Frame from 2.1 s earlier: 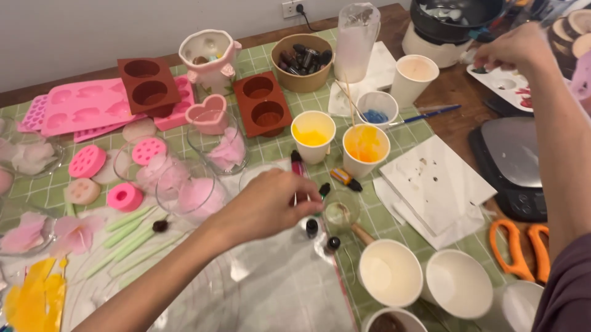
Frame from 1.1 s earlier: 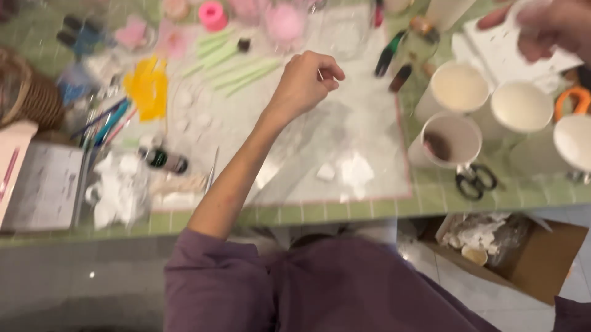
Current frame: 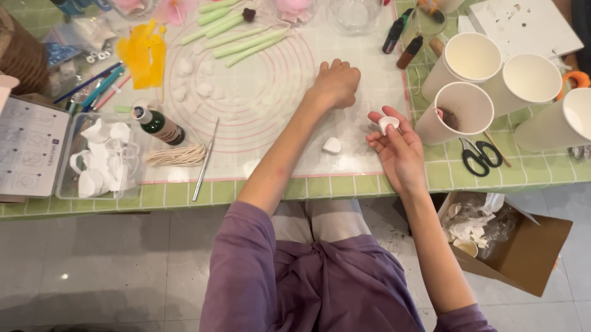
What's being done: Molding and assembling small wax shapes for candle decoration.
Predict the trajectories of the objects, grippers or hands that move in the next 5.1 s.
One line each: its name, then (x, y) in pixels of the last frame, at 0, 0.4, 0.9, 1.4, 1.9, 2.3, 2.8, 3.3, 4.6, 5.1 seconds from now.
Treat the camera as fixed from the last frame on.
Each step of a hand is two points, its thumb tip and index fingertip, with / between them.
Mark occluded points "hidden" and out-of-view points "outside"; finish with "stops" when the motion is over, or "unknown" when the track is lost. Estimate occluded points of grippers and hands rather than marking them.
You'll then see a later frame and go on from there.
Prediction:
white petal mold half: (389, 124) (394, 122) (395, 121) (395, 121) (390, 128) (394, 146) (398, 169) hidden hidden (367, 101)
thin metal sculpting tool: (206, 160) (206, 160) (206, 160) (206, 160) (206, 160) (273, 138) (341, 115) (358, 118) (382, 111) (376, 83)
left hand: (343, 95)/(351, 88) (343, 94)/(349, 92) (349, 97)/(351, 96) (348, 95)/(348, 95) (271, 106)/(277, 92) (209, 135)/(213, 116) (334, 100)/(324, 75) (318, 101)/(311, 77) (343, 94)/(343, 95) (343, 72)/(341, 72)
right hand: (392, 126)/(385, 108) (396, 123)/(388, 106) (399, 123)/(390, 106) (400, 121)/(391, 105) (398, 125)/(390, 115) (373, 136)/(375, 163) (373, 160)/(372, 140) (387, 146)/(385, 132) (384, 133)/(390, 115) (373, 100)/(358, 86)

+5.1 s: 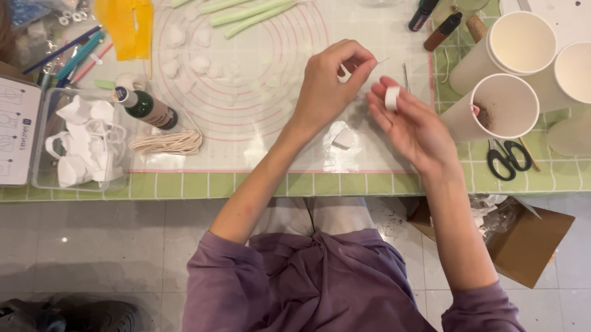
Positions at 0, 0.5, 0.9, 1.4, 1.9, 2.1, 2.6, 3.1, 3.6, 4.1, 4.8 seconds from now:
white petal mold half: (392, 98) (374, 38) (372, 49) (369, 54) (372, 62) (372, 64) (367, 65) (369, 67) (373, 73) (369, 79) (369, 84)
white petal mold half: (344, 138) (344, 138) (344, 138) (344, 138) (344, 138) (344, 138) (349, 110) (362, 68) (368, 71) (368, 70) (368, 79)
thin translucent wax petal: (380, 63) (370, 35) (369, 47) (368, 52) (371, 60) (371, 64) (367, 64) hidden hidden hidden hidden
left hand: (372, 65)/(369, 64) (364, 44)/(362, 38) (357, 57)/(361, 43) (357, 68)/(363, 58) (358, 77)/(365, 65) (344, 95)/(348, 88) (348, 130)/(357, 102) (365, 81)/(362, 57) (364, 87)/(366, 57) (368, 88)/(364, 65) (371, 87)/(365, 79)
right hand: (401, 98)/(384, 79) (381, 46)/(373, 28) (379, 57)/(375, 41) (381, 61)/(376, 46) (383, 64)/(378, 52) (384, 65)/(378, 53) (382, 66)/(373, 54) (379, 68)/(368, 52) (376, 70)/(369, 54) (377, 87)/(375, 58) (376, 87)/(374, 77)

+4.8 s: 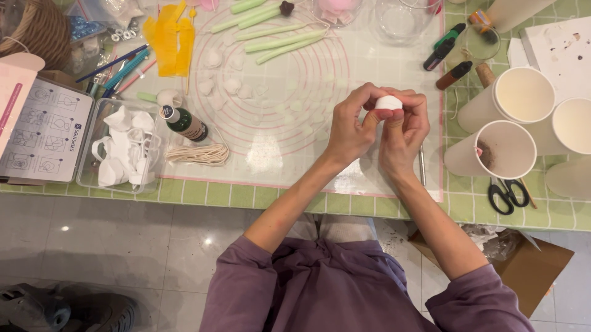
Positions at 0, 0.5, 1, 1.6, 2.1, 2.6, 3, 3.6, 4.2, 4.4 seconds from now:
white petal mold half: (389, 105) (391, 101) (374, 105) (375, 97) (368, 97) (365, 97) (364, 101) (364, 112) stops
white petal mold half: (389, 101) (392, 92) (374, 98) (376, 91) (368, 91) (366, 93) (364, 97) (350, 115) hidden hidden
left hand: (391, 108)/(385, 100) (398, 118)/(390, 88) (381, 109)/(378, 94) (377, 102)/(384, 87) (376, 101)/(378, 92) (370, 93)/(377, 87) (369, 96)/(374, 96) (363, 119)/(348, 103) (306, 135)/(294, 127) (311, 139)/(300, 130)
right hand: (396, 109)/(394, 99) (406, 108)/(396, 86) (375, 114)/(378, 83) (382, 106)/(390, 72) (374, 106)/(381, 71) (374, 109)/(376, 74) (365, 113)/(369, 80) (361, 117)/(365, 98) (378, 105)/(355, 99) (378, 107)/(357, 101)

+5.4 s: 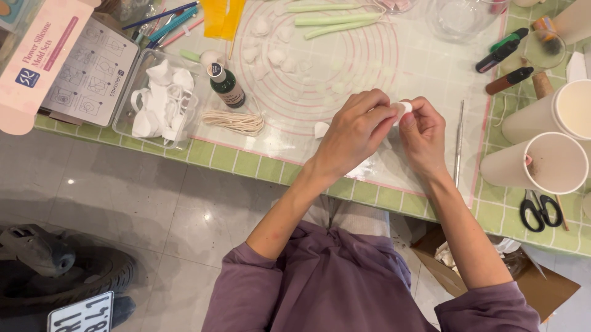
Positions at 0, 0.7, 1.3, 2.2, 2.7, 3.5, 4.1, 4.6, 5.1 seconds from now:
white petal mold half: (404, 110) (451, 89) (454, 136) (452, 141) (444, 135) (406, 85) (407, 86) (401, 92) (400, 95)
left hand: (393, 119)/(395, 112) (314, 52)/(313, 52) (343, 55)/(346, 54) (340, 65)/(347, 60) (344, 54)/(347, 54) (399, 81)/(395, 81) (400, 85)/(396, 82) (344, 62)/(348, 59) (309, 59)/(316, 62)
right hand: (408, 111)/(401, 114) (467, 93)/(461, 81) (470, 137)/(451, 125) (469, 141)/(450, 132) (457, 140)/(444, 122) (418, 89)/(407, 72) (408, 92)/(404, 76) (410, 96)/(403, 81) (410, 98)/(402, 83)

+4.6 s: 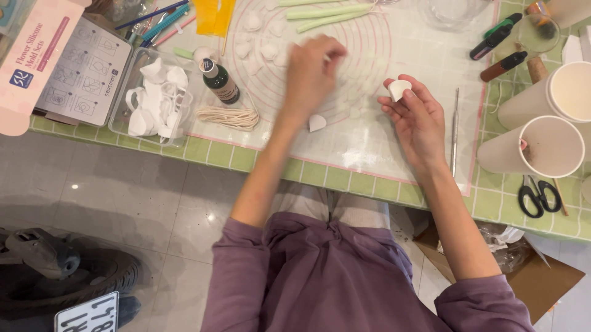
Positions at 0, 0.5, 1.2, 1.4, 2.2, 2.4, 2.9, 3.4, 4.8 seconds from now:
white petal mold half: (399, 89) (398, 92) (400, 89) (399, 90) (408, 94) (403, 97) (411, 101) (415, 102) (404, 101)
white petal mold half: (317, 123) (317, 123) (322, 122) (326, 114) (405, 92) (407, 88) (413, 94) (416, 96) (407, 95)
left hand: (340, 61)/(344, 57) (305, 59)/(312, 61) (321, 135)/(323, 113) (328, 126)/(330, 107) (401, 102)/(412, 83) (400, 108)/(414, 72) (411, 113)/(410, 94) (416, 104)/(411, 95) (403, 104)/(401, 97)
right hand: (408, 93)/(401, 78) (408, 95)/(399, 80) (412, 94)/(401, 75) (415, 91)/(401, 76) (414, 93)/(404, 78) (409, 100)/(407, 78) (416, 106)/(414, 89) (421, 106)/(418, 92) (405, 113)/(410, 77)

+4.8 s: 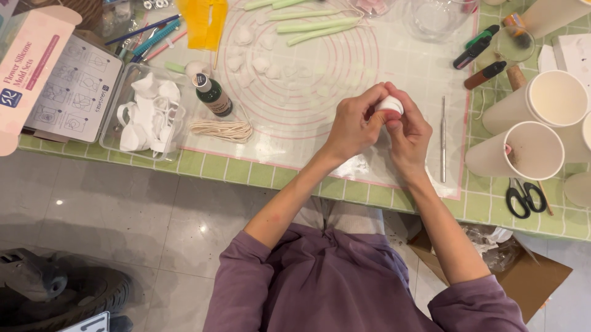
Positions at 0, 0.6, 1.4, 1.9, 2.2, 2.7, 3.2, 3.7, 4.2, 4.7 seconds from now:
white petal mold half: (389, 109) (390, 108) (394, 106) (383, 112) (382, 113) (383, 113) (384, 117) (377, 117) (405, 97) (450, 89)
white petal mold half: (392, 103) (392, 103) (396, 102) (379, 108) (371, 112) (336, 123) (307, 133) stops
thin translucent wax petal: hidden hidden hidden hidden hidden (382, 112) (380, 117) (371, 118) hidden hidden
left hand: (388, 112)/(386, 105) (392, 106)/(388, 103) (396, 106)/(398, 100) (378, 109)/(373, 113) (375, 123)/(374, 102) (331, 126)/(327, 112) (372, 125)/(371, 125) (363, 116)/(361, 113) (292, 56)/(290, 56) (317, 85)/(319, 83)
right hand: (390, 121)/(393, 86) (390, 113)/(391, 89) (401, 109)/(395, 92) (381, 119)/(383, 95) (381, 117)/(390, 104) (397, 110)/(379, 102) (391, 115)/(382, 116) (382, 116)/(377, 112) (419, 98)/(406, 89) (467, 94)/(450, 79)

